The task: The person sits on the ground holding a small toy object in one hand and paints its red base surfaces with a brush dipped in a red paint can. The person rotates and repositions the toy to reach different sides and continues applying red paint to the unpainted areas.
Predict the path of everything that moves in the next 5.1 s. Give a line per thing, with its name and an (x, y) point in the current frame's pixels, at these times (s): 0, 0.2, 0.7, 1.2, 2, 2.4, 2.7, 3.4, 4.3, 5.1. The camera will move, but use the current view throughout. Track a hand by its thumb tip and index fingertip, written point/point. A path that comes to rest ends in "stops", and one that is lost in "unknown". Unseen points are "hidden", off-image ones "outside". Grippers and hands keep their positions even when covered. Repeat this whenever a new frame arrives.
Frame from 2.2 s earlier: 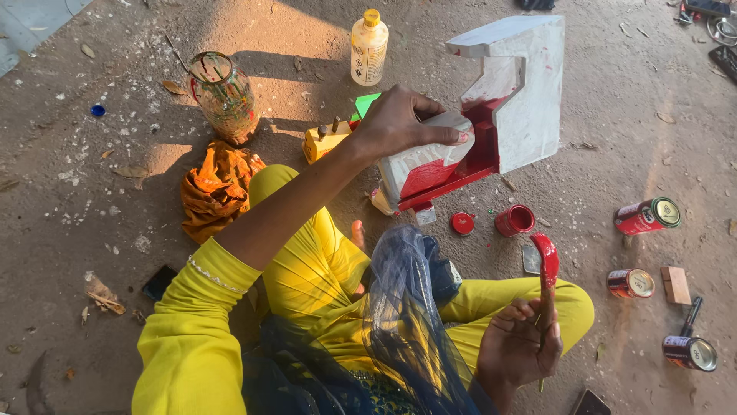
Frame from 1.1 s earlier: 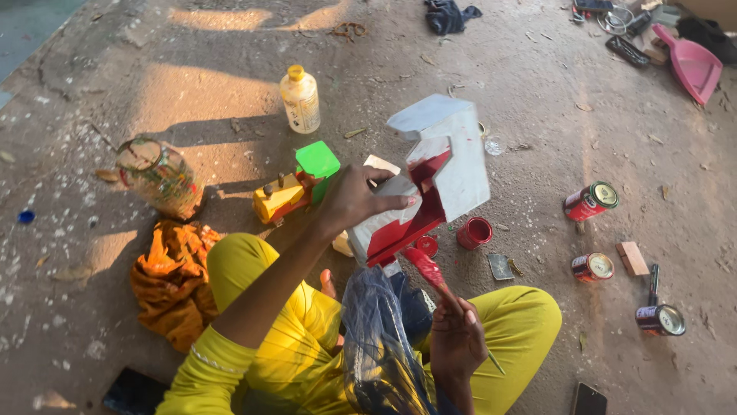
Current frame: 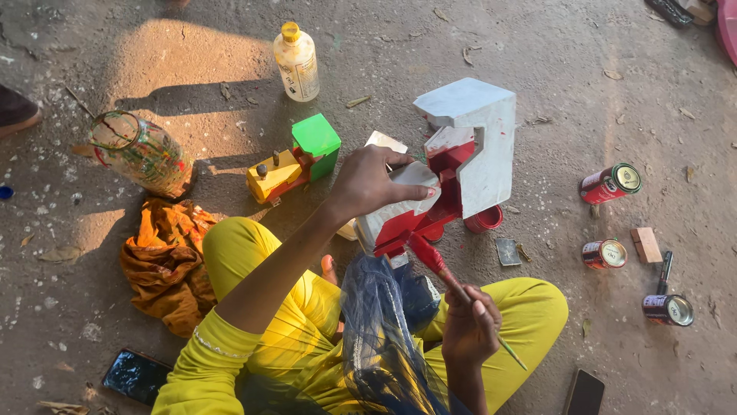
white and red wooden toy truck: (444, 179) (442, 176) (437, 156) (435, 133) (424, 149) (422, 153) (422, 153) (419, 153) (429, 164) (428, 207)
paintbrush with red-coated tip: (459, 292) (455, 286) (505, 295) (489, 305) (470, 313) (466, 314) (468, 313) (473, 314) (477, 311) (503, 315)
left hand: (429, 198)/(408, 159) (424, 198)/(406, 159) (430, 182)/(409, 153) (446, 150)/(433, 130) (439, 164)/(421, 149) (431, 150)/(422, 152) (434, 180)/(448, 183) (433, 179)/(441, 171) (430, 170)/(434, 121) (406, 175)/(382, 132)
right hand: (481, 307)/(472, 289) (476, 302)/(467, 284) (519, 313)/(510, 293) (505, 319)/(496, 301) (492, 316)/(481, 298) (488, 322)/(479, 304) (488, 321)/(480, 303) (495, 320)/(485, 302) (499, 317)/(490, 297) (523, 346)/(523, 329)

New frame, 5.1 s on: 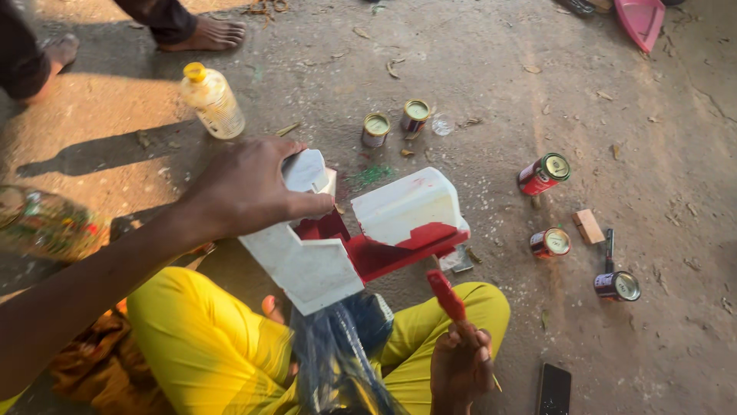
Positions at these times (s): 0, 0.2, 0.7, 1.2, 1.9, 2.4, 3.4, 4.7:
white and red wooden toy truck: (351, 236) (340, 253) (323, 283) (317, 295) (314, 296) (318, 295) (316, 299) (312, 308)
paintbrush with red-coated tip: (463, 324) (458, 339) (456, 347) (451, 355) (468, 356) (454, 365) (452, 368) (453, 372)
left hand: (320, 208)/(296, 164) (311, 233)/(278, 162) (297, 271)/(264, 180) (290, 280)/(257, 217) (298, 285)/(262, 211) (300, 292)/(265, 213) (310, 296)/(268, 211) (313, 308)/(281, 204)
right hand: (486, 353)/(483, 335) (481, 366)/(477, 350) (480, 374)/(476, 358) (476, 388)/(470, 370) (490, 388)/(487, 371) (480, 396)/(474, 381) stops

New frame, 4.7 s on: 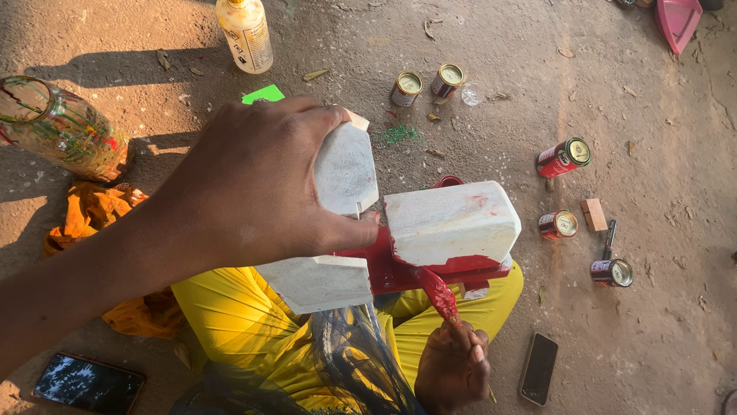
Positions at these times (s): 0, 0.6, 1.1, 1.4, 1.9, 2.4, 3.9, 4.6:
white and red wooden toy truck: (383, 231) (382, 232) (379, 230) (376, 231) (374, 231) (368, 229) (367, 219) (369, 218)
paintbrush with red-coated tip: (457, 329) (461, 328) (464, 326) (466, 324) (472, 327) (477, 334) (464, 303) (464, 303)
left hand: (375, 235)/(350, 129) (377, 241)/(349, 126) (378, 240)/(344, 125) (378, 236)/(333, 137) (372, 242)/(329, 136) (369, 244)/(323, 132) (345, 212)/(313, 133) (350, 213)/(318, 134)
right hand: (480, 353)/(472, 340) (482, 353)/(478, 339) (486, 352)/(482, 336) (488, 353)/(483, 338) (493, 352)/(487, 336) (505, 360)/(494, 347) (477, 328)/(475, 313) (475, 325)/(472, 308)

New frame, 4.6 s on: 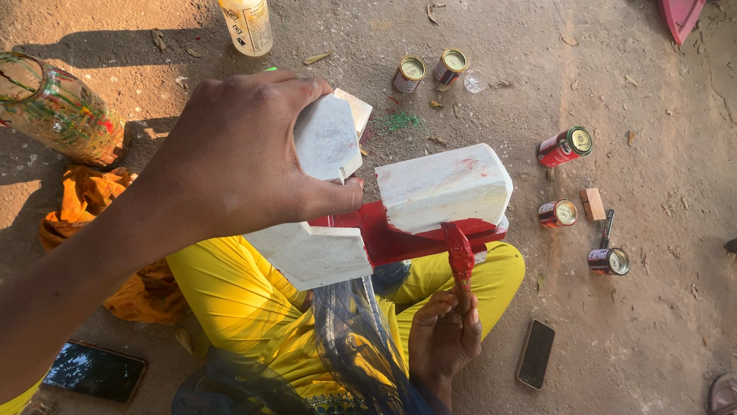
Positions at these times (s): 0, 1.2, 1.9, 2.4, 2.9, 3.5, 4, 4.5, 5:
left hand: (357, 197)/(324, 116) (360, 201)/(323, 117) (359, 198)/(323, 117) (358, 199)/(323, 107) (361, 198)/(327, 110) (365, 194)/(330, 111) (364, 195)/(332, 110) (368, 195)/(334, 101) (368, 194)/(334, 109)

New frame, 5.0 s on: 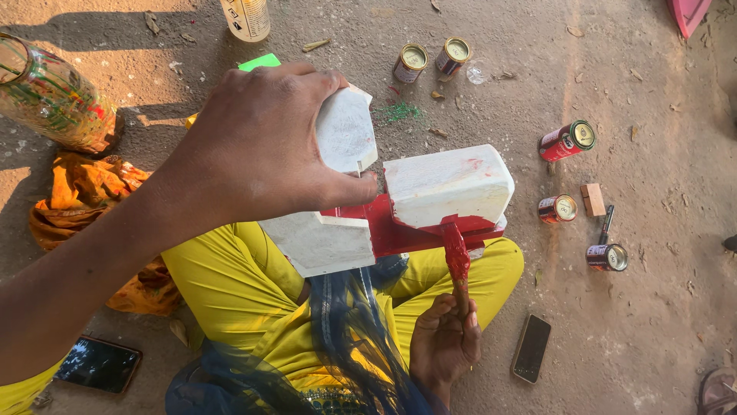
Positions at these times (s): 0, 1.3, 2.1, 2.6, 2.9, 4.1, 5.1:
white and red wooden toy truck: (382, 195) (371, 198) (371, 197) (366, 194) stops
left hand: (369, 188)/(335, 97) (349, 196)/(321, 98) (349, 197)/(321, 107) (344, 190)/(316, 108) stops

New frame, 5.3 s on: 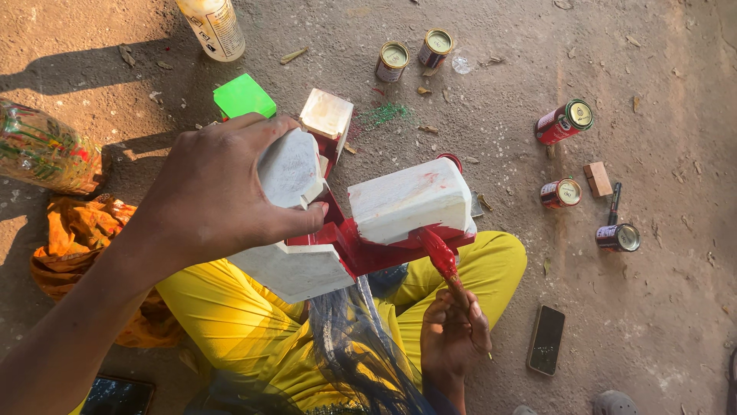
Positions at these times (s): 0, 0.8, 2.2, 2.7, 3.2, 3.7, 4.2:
paintbrush with red-coated tip: (458, 289) (468, 293) (472, 299) (468, 301) (476, 302) (455, 299) (467, 296)
left hand: (323, 220)/(286, 128) (320, 219)/(292, 142) (322, 225)/(289, 130) (323, 228)/(293, 143) (322, 225)/(289, 136) (325, 224)/(290, 135) (322, 227)/(285, 132)
right hand: (476, 308)/(468, 293) (486, 310)/(479, 297) (489, 313)/(481, 298) (486, 317)/(477, 301) (494, 321)/(485, 304) (472, 314)/(463, 301) (484, 312)/(476, 298)

